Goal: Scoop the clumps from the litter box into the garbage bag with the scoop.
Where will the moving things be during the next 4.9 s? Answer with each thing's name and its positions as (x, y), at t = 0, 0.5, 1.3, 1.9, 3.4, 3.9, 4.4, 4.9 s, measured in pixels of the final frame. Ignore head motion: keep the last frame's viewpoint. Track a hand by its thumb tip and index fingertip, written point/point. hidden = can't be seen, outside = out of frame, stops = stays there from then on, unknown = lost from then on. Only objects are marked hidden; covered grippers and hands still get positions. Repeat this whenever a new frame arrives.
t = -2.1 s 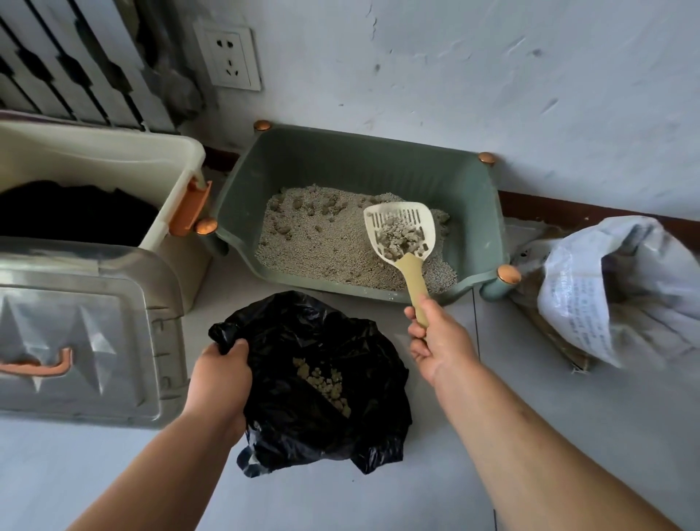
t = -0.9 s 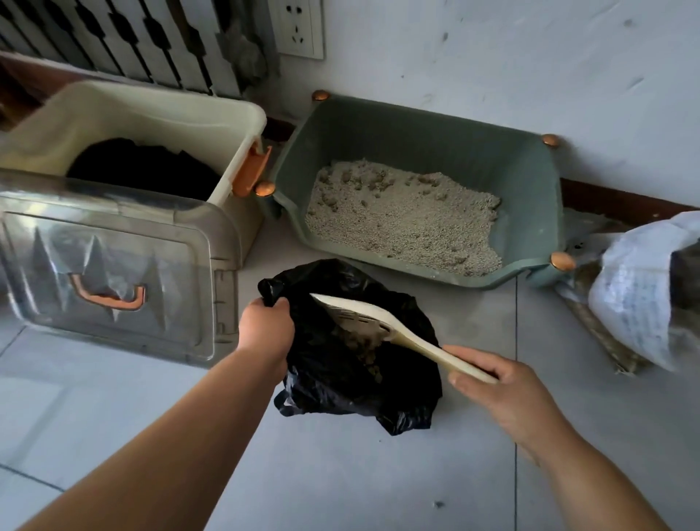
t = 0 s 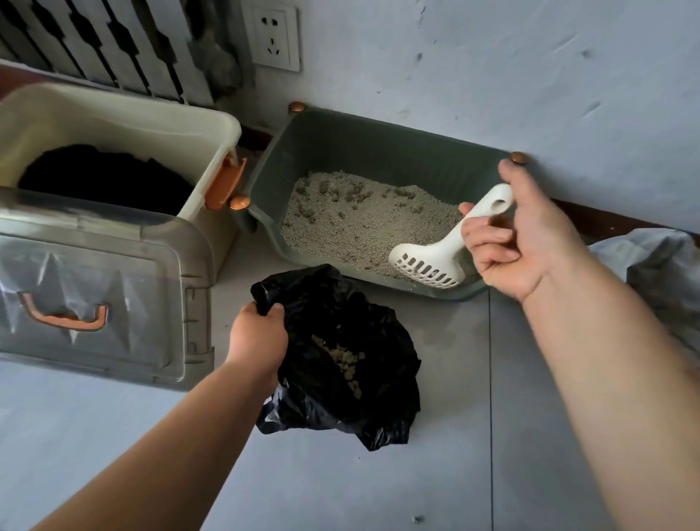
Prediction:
cream slotted litter scoop: (446, 247) (429, 268) (435, 241) (447, 242) (448, 235) (449, 231) (409, 238) (387, 223)
left hand: (277, 302)/(283, 302) (277, 302)/(285, 305) (278, 310)/(286, 315) (278, 313)/(286, 318) (277, 312)/(287, 317) (280, 311)/(290, 314) (272, 310)/(280, 312) (266, 315)/(275, 316)
right hand: (496, 160)/(467, 205) (452, 234)/(436, 244) (439, 261)/(431, 266) (448, 275)/(438, 282) (443, 257)/(433, 265) (443, 271)/(435, 275) (419, 259)/(417, 258) (372, 248)/(367, 246)

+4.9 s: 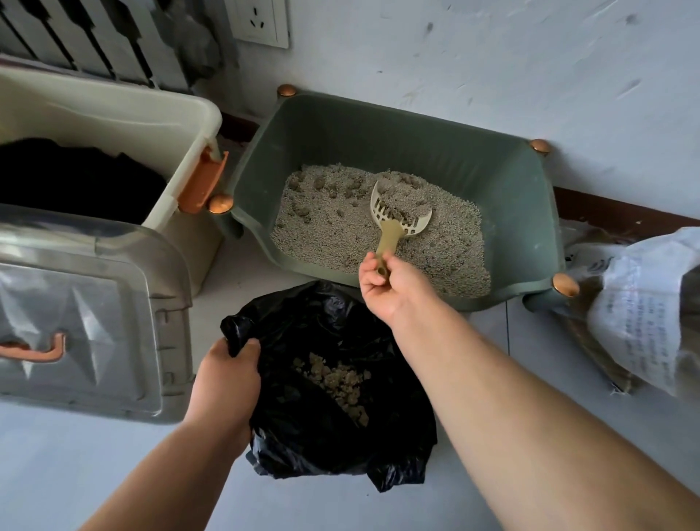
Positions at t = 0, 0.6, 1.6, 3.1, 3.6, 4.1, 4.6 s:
cream slotted litter scoop: (394, 224) (414, 216) (429, 253) (432, 267) (370, 240) (338, 214) (350, 204)
black plastic garbage bag: (337, 385) (337, 387) (343, 389) (336, 391) (320, 405) (305, 420) (298, 427)
left hand: (256, 338)/(267, 339) (256, 339)/(261, 338) (269, 336)/(273, 335) (243, 335)/(257, 334) (226, 386)/(240, 397) (211, 400)/(228, 407) (216, 396)/(232, 409)
right hand: (377, 252)/(370, 251) (404, 258)/(397, 258) (434, 312)/(427, 315) (474, 307)/(465, 296) (403, 258)/(393, 262) (357, 237)/(354, 244) (373, 241)/(370, 249)

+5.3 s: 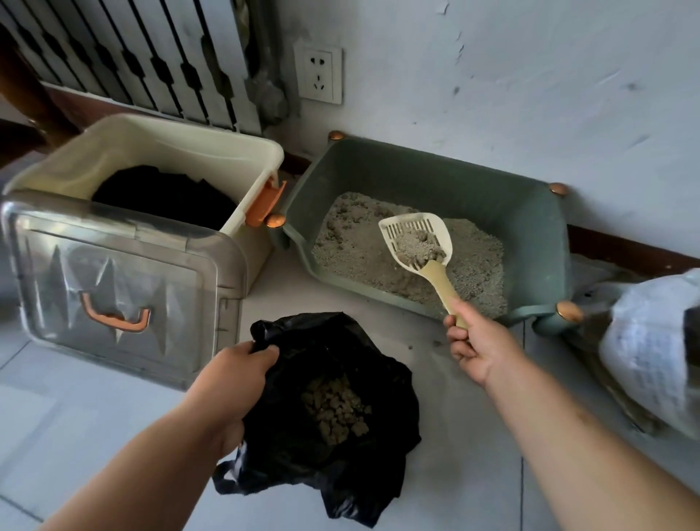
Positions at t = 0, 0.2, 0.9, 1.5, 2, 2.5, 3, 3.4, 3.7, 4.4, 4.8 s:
cream slotted litter scoop: (429, 264) (440, 273) (429, 302) (388, 353) (370, 266) (353, 233) (360, 225) (383, 234) (400, 249) (421, 290) (391, 320)
black plastic garbage bag: (330, 412) (335, 407) (333, 403) (329, 401) (327, 397) (321, 395) (323, 391) (323, 394) (327, 396) (335, 399) (333, 399)
left hand: (281, 351)/(290, 361) (299, 331)/(300, 335) (282, 332)/(289, 331) (268, 326)/(280, 321) (269, 323)/(277, 319) (260, 327)/(272, 326) (265, 328)/(276, 326) (265, 326)/(274, 324) (272, 329)/(285, 326) (285, 327)/(293, 324) (269, 327)/(282, 331)
right hand: (448, 299)/(446, 304) (461, 311)/(457, 313) (464, 353)/(457, 358) (445, 407)/(440, 381) (397, 282)/(384, 285) (355, 256)/(348, 251) (361, 254)/(358, 257) (394, 272)/(394, 276) (411, 287)/(412, 295) (440, 333)/(440, 339) (436, 375)/(427, 366)

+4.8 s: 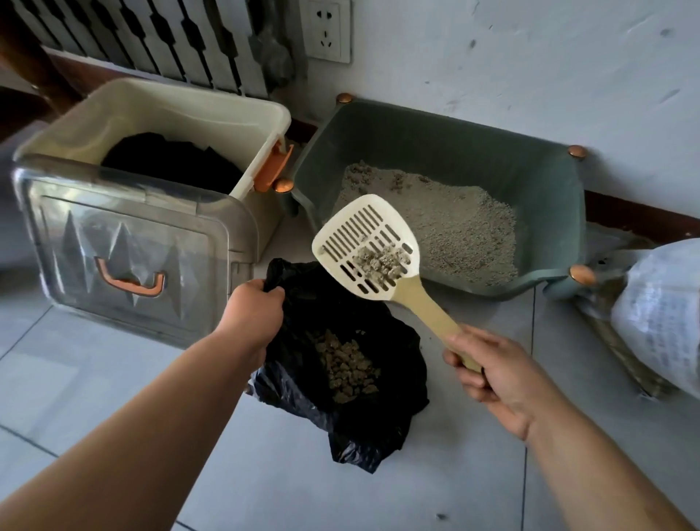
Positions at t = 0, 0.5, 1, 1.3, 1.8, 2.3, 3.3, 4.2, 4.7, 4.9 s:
cream slotted litter scoop: (400, 284) (407, 291) (434, 206) (422, 203) (386, 205) (359, 187) (404, 203) (399, 307) (427, 253) (385, 214)
black plastic garbage bag: (343, 359) (343, 357) (345, 352) (345, 348) (341, 343) (333, 343) (340, 347) (347, 362) (346, 355) (344, 353)
left hand: (280, 290)/(293, 294) (278, 285)/(291, 286) (292, 275)/(304, 273) (292, 272)/(304, 268) (290, 271)/(302, 267) (274, 280)/(287, 278) (287, 281)/(298, 276) (282, 289)/(295, 289) (286, 281)/(297, 279) (289, 278)/(301, 280)
right hand: (445, 336)/(436, 328) (458, 346)/(452, 323) (457, 219)/(444, 220) (441, 217)/(436, 225) (403, 224)/(398, 237) (354, 202)/(344, 205) (411, 243)/(403, 242) (454, 356)/(442, 339) (461, 300)/(449, 302) (407, 242)/(394, 245)

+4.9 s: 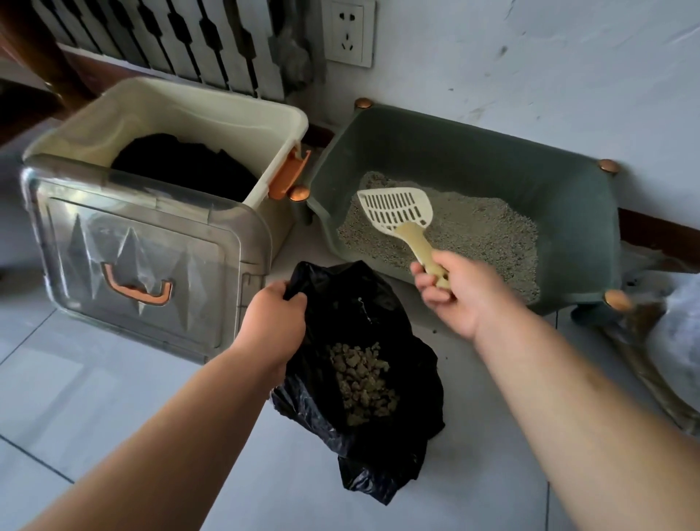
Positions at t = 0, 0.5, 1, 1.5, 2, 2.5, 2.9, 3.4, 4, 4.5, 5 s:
cream slotted litter scoop: (406, 228) (380, 204) (378, 201) (389, 199) (443, 240) (462, 270) (431, 316) (529, 270) (527, 253) (530, 267) (516, 283)
black plastic garbage bag: (360, 376) (352, 369) (349, 365) (351, 365) (360, 373) (367, 378) (362, 382) (375, 385) stops
left hand: (303, 294)/(316, 295) (294, 294)/(309, 288) (292, 297)/(307, 293) (292, 295)/(306, 292) (313, 297)/(320, 293) (315, 302)/(327, 300) (299, 307)/(311, 301) (341, 306)/(351, 302) (349, 300)/(356, 293) (348, 295)/(356, 287) (348, 294)/(358, 288)
right hand: (429, 258)/(415, 260) (375, 220)/(363, 219) (372, 228)/(361, 228) (385, 238)/(375, 236) (464, 278)/(452, 280) (500, 326)/(484, 323) (500, 379)/(487, 349) (543, 285)/(535, 286) (569, 123)/(534, 201) (558, 177)/(539, 219) (525, 288)/(510, 288)

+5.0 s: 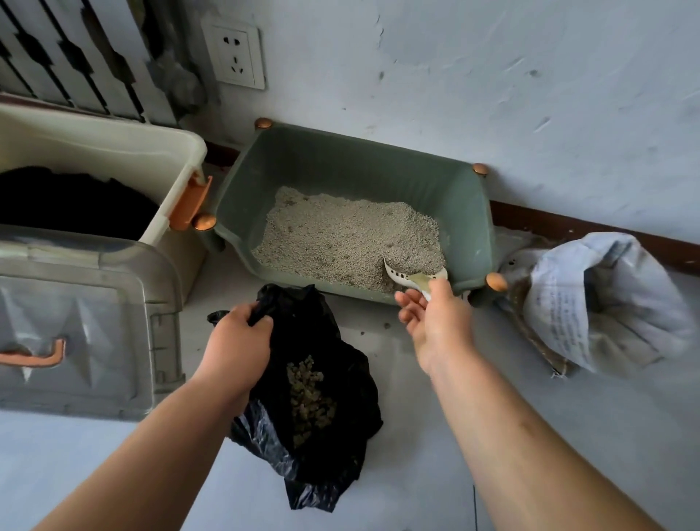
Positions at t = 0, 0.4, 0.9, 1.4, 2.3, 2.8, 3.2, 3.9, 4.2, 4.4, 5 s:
cream slotted litter scoop: (418, 280) (410, 258) (410, 260) (415, 269) (413, 264) (414, 261) (407, 246) (407, 245) (414, 245) (411, 246) (403, 274)
left hand: (269, 316)/(278, 308) (264, 322)/(273, 314) (265, 324)/(273, 314) (265, 326)/(274, 314) (266, 324)/(272, 313) (262, 321)/(270, 310) (256, 324)/(264, 311) (262, 327)/(270, 313) (264, 328)/(274, 315) (269, 328)/(278, 316) (274, 325)/(287, 319)
right hand: (426, 284)/(413, 286) (413, 269)/(406, 276) (404, 295)/(401, 301) (409, 304)/(402, 309) (408, 296)/(402, 304) (409, 267)/(403, 274) (396, 269)/(395, 273) (406, 284)/(405, 286) (412, 286)/(410, 288) (415, 284)/(413, 289) (424, 237)/(433, 240)

